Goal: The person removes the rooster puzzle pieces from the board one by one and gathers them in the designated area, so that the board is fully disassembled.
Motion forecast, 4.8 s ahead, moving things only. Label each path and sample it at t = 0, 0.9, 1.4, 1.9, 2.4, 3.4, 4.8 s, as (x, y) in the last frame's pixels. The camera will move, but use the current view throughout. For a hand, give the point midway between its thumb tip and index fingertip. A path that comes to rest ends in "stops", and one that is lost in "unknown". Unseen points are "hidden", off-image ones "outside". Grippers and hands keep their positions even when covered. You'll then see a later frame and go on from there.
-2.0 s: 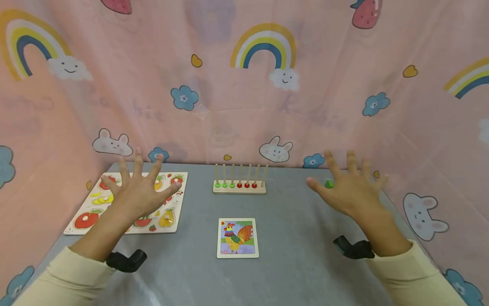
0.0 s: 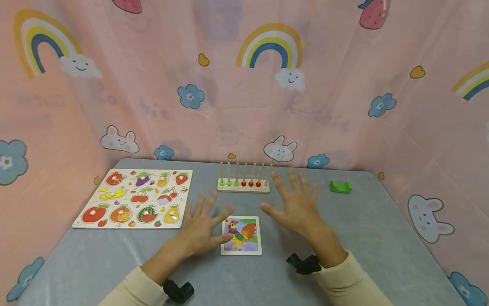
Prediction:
jigsaw piece with rooster head: (231, 224) (231, 224) (231, 224) (231, 224) (231, 224) (231, 223) (245, 209)
left hand: (240, 220) (245, 239) stops
right hand: (273, 187) (253, 196) (241, 204) (236, 220) (237, 223) (239, 220) (252, 207)

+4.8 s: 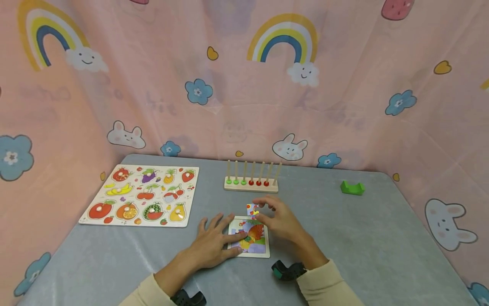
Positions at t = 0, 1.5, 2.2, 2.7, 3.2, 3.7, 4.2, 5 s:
jigsaw piece with rooster head: (253, 210) (305, 201) (304, 208) stops
right hand: (260, 208) (312, 200) (312, 207) (313, 207) (312, 198) (304, 194) (285, 194) (263, 201)

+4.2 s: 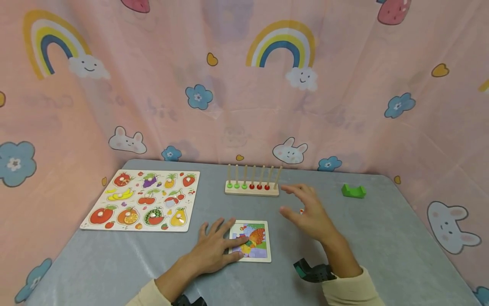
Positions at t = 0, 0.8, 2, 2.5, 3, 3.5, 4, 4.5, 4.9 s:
light blue jigsaw piece: (249, 229) (249, 229) (249, 229) (249, 229) (249, 228) (250, 228) (250, 226) (265, 216) (286, 211)
right hand: (286, 198) (264, 205) (254, 226) (254, 227) (258, 226) (255, 227) (256, 223) (272, 215) (291, 210)

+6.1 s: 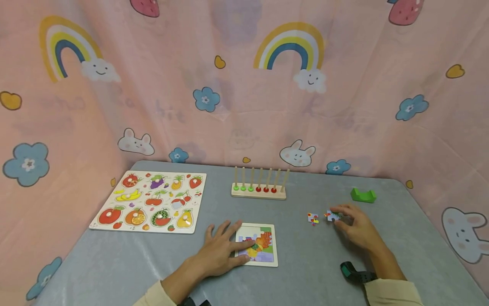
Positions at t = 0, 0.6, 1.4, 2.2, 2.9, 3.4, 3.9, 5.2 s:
right hand: (337, 214) (340, 218) (331, 204) (290, 206) (272, 217) (270, 227) (270, 231) (271, 232)

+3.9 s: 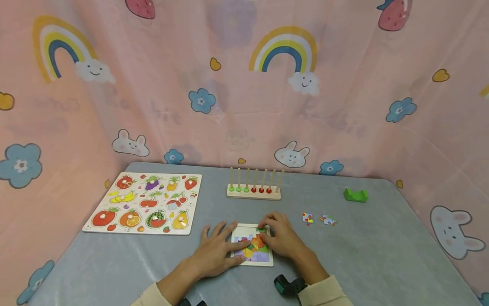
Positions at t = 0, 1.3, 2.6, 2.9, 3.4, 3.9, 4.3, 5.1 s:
orange and green jigsaw piece: (262, 232) (262, 232) (262, 233) (264, 232) (284, 220) (311, 213) (334, 213) (349, 221)
right hand: (266, 231) (266, 232) (267, 233) (269, 230) (290, 219) (318, 211) (340, 210) (355, 218)

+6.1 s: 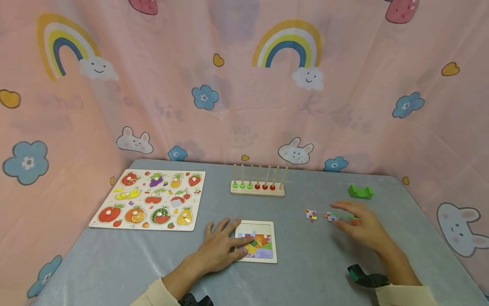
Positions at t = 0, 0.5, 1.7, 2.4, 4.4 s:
purple and green jigsaw piece: hidden (244, 240) (244, 240) (244, 240) (273, 227)
right hand: (337, 213) (311, 216) (255, 226) (253, 237) (281, 227)

